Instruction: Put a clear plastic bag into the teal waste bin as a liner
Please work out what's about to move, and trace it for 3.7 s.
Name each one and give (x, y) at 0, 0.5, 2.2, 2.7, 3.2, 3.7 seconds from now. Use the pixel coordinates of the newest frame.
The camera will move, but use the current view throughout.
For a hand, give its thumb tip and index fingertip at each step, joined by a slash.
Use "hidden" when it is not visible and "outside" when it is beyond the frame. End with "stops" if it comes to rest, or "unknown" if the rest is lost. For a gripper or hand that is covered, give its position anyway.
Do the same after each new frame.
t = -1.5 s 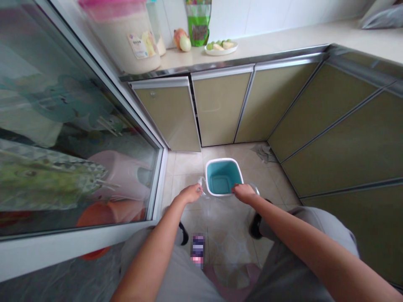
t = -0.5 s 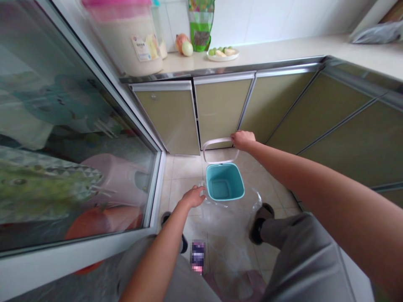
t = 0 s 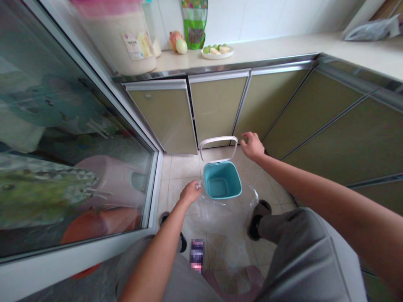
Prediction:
clear plastic bag: (228, 225) (226, 223) (247, 253) (238, 221) (237, 176) (230, 174)
left hand: (200, 188)/(199, 186) (204, 186)/(199, 182) (239, 296)/(230, 293) (190, 162)/(187, 168) (195, 153)/(188, 155) (184, 155)/(182, 154)
right hand: (242, 141)/(242, 137) (243, 187)/(249, 193) unknown

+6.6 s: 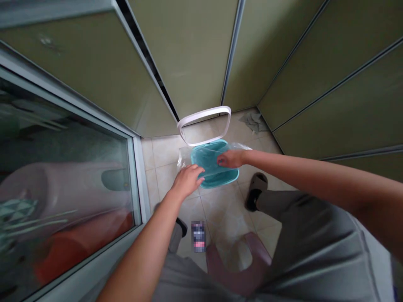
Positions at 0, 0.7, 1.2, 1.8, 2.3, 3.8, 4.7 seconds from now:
clear plastic bag: (210, 163) (217, 170) (216, 169) (217, 169) (216, 168) (215, 163) (215, 166)
left hand: (202, 178)/(205, 174) (195, 191)/(197, 193) (194, 186)/(195, 186) (191, 174)/(187, 171) (190, 168)/(189, 167) (190, 153)/(189, 155) (178, 137)/(179, 137)
right hand: (220, 166)/(218, 165) (247, 179)/(246, 181) (240, 170)/(240, 170) (242, 165)/(245, 166) (239, 159)/(239, 153) (226, 144)/(227, 146) (234, 121)/(231, 119)

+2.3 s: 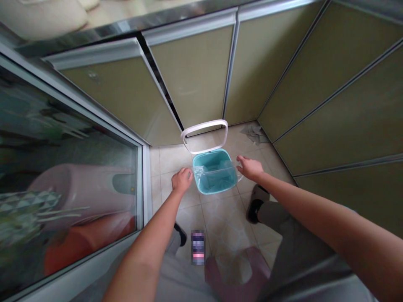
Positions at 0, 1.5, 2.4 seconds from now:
left hand: (191, 174)/(191, 173) (193, 161)/(192, 162) (182, 145)/(183, 145)
right hand: (238, 167)/(237, 161) (226, 153)/(227, 155) (232, 132)/(230, 131)

